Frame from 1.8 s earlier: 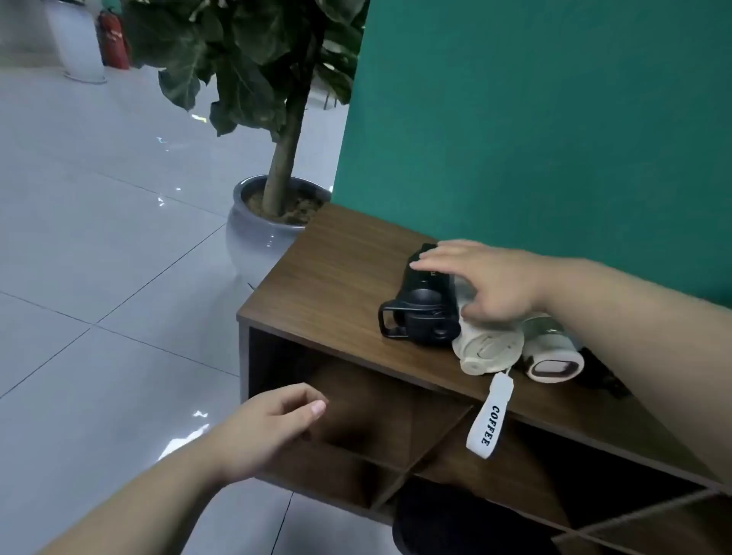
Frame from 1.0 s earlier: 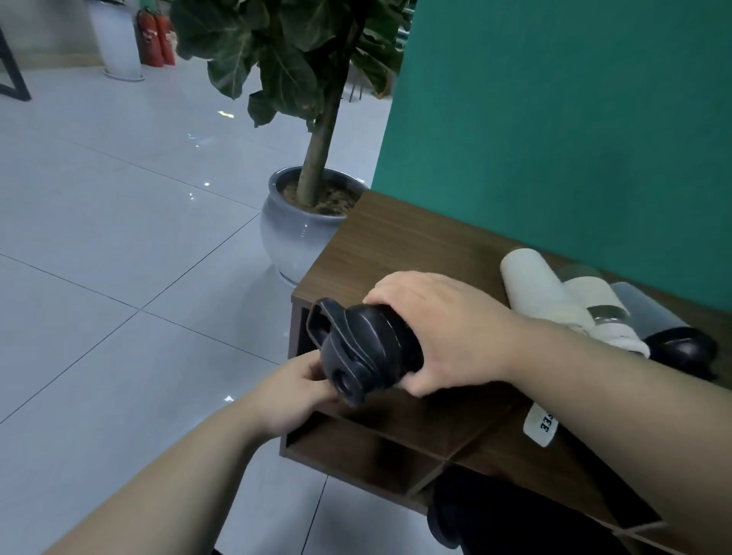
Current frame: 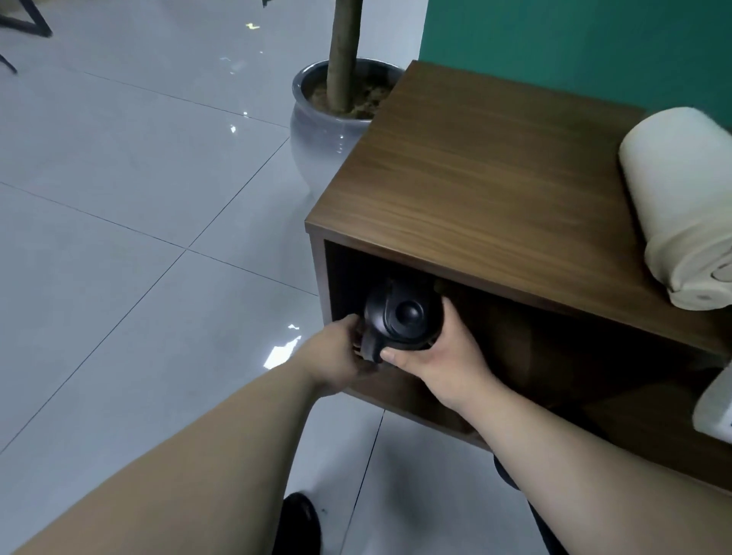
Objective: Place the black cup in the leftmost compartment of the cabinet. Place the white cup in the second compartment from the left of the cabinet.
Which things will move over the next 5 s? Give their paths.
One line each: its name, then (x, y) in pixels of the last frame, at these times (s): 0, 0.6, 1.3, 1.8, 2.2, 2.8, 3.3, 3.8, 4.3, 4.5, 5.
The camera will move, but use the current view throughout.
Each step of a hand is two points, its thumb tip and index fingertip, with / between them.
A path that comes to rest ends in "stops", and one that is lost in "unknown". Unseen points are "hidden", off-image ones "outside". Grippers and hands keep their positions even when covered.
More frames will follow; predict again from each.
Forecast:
white coffee cup with strap: (686, 200) (686, 200) (686, 200) (686, 200) (686, 200) (686, 200) (677, 248) (509, 387) (486, 352) stops
left hand: (388, 370)/(373, 338) (385, 354)/(376, 325) (368, 359)/(368, 324) (378, 364)/(372, 325) (371, 376)/(362, 364) (489, 425)/(485, 402) (492, 397)/(461, 280) (526, 480)/(512, 384) (494, 405)/(485, 355) (499, 397)/(482, 342) (482, 393)/(462, 340)
right hand: (383, 362)/(407, 306) (387, 344)/(412, 295) (393, 351)/(409, 306) (391, 362)/(430, 307) (441, 420)/(448, 359) (641, 256)/outside outside (550, 510)/(595, 333) (492, 384)/(535, 327) (491, 382)/(528, 327) (491, 377)/(529, 330)

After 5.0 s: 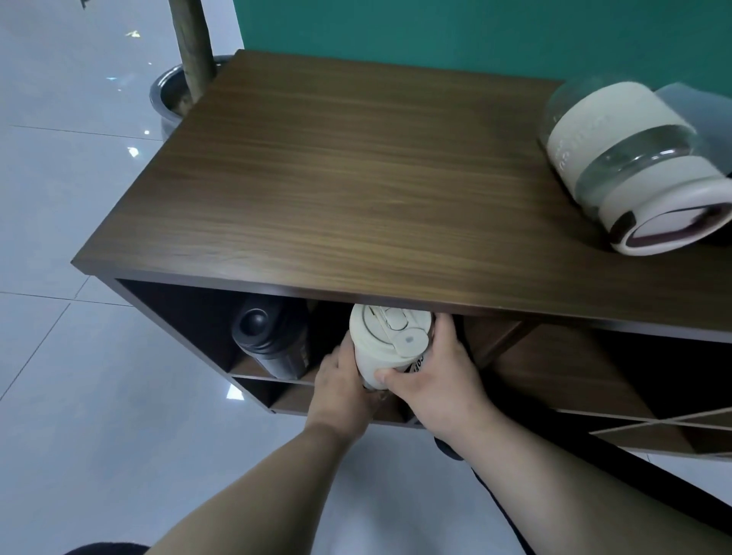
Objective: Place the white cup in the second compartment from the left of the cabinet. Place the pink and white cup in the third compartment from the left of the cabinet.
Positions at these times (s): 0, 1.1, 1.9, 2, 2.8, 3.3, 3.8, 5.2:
pink and white glass cup: (631, 164) (631, 164) (631, 164) (631, 164) (703, 260) (595, 433) (556, 371) (541, 368)
left hand: (388, 387)/(363, 337) (378, 394)/(361, 331) (432, 440)/(430, 415) (452, 437)/(458, 417) (557, 484)/(536, 416) (577, 510)/(547, 416) (549, 421)/(521, 360) (519, 399)/(499, 345)
right hand: (370, 377)/(405, 317) (362, 381)/(415, 322) (640, 359)/(680, 295) (661, 308)/outside outside (642, 479)/(639, 346) (573, 400)/(585, 347) (544, 376)/(562, 333)

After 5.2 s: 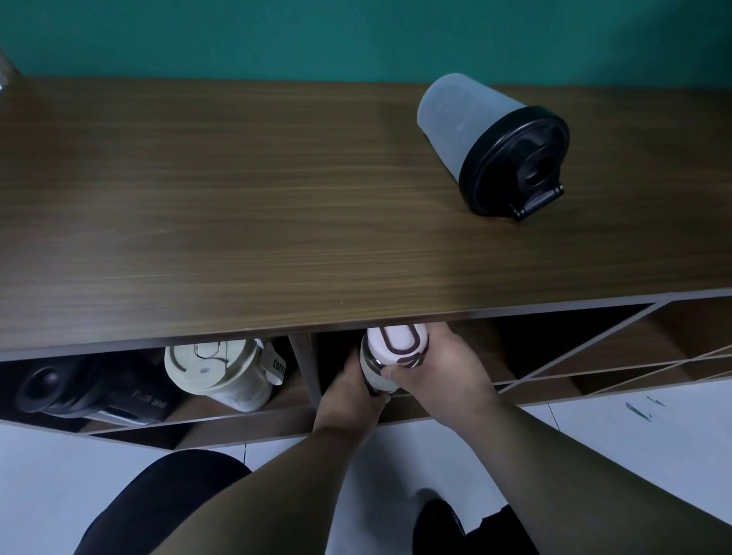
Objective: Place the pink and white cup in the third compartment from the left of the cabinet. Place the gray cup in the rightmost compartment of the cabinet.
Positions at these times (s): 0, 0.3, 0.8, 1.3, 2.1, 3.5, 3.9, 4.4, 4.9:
gray shaker cup with black lid: (494, 145) (494, 145) (494, 145) (494, 145) (482, 139) (499, 350) (476, 343) (473, 345) (470, 346)
left hand: (389, 389)/(369, 340) (391, 387)/(370, 339) (389, 388)/(372, 343) (388, 419)/(349, 352) (378, 439)/(390, 415) (518, 407)/(476, 345) (499, 378)/(457, 335) (493, 371)/(451, 333) (475, 381)/(445, 334)
right hand: (380, 367)/(401, 322) (380, 369)/(405, 325) (381, 367)/(407, 324) (408, 372)/(421, 312) (477, 130)/(616, 132) (505, 385)/(550, 298) (485, 374)/(498, 306) (480, 373)/(494, 304) (471, 365)/(498, 305)

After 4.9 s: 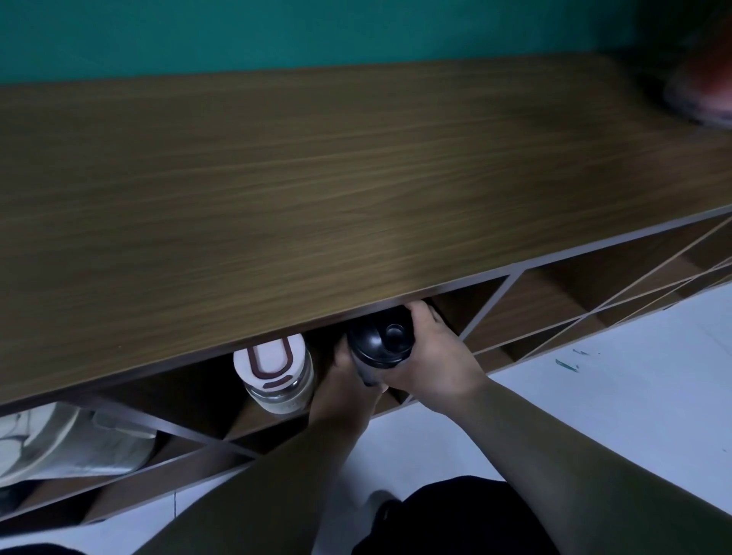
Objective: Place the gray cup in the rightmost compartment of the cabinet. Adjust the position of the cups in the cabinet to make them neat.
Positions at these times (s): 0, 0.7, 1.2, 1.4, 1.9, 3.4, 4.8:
white coffee cup with strap: (69, 443) (69, 443) (69, 443) (69, 443) (69, 443) (69, 443) (38, 442)
gray shaker cup with black lid: (379, 343) (380, 343) (382, 343) (385, 342) (382, 337) (400, 332) (400, 332)
left hand: (387, 378)/(354, 335) (389, 378)/(357, 336) (388, 383)/(356, 339) (395, 397)/(372, 341) (341, 476)/(322, 430) (282, 433)/(254, 352) (73, 470)/(34, 412)
right hand: (363, 369)/(389, 298) (363, 368)/(389, 298) (364, 373)/(391, 289) (381, 391)/(411, 282) (369, 382)/(394, 294) (262, 391)/(272, 335) outside/(40, 393)

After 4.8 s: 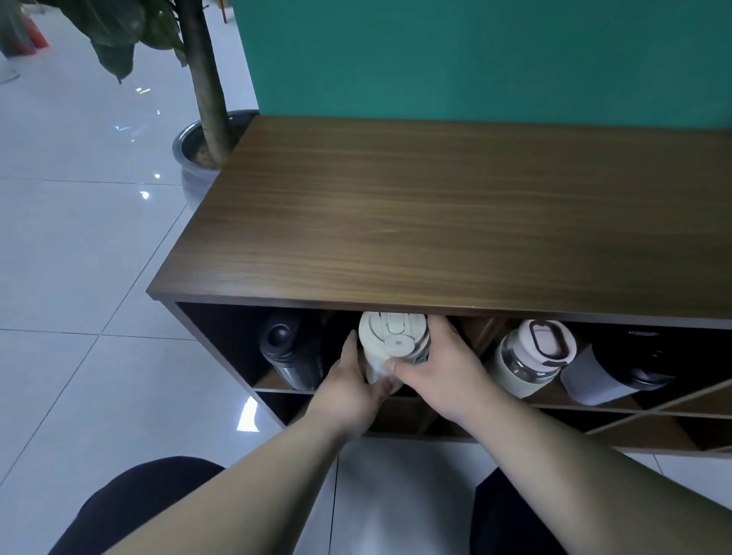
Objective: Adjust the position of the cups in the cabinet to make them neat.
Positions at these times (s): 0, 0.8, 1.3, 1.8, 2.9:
black cup with handle: (292, 350) (292, 350) (292, 350) (305, 343) (309, 344)
left hand: (399, 374)/(364, 329) (393, 381)/(379, 347) (337, 421)/(336, 414) (310, 378)/(274, 352) (299, 376)/(277, 365)
right hand: (385, 361)/(405, 316) (384, 360)/(403, 318) (308, 418)/(322, 318) (255, 353)/(305, 310) (276, 367)/(295, 302)

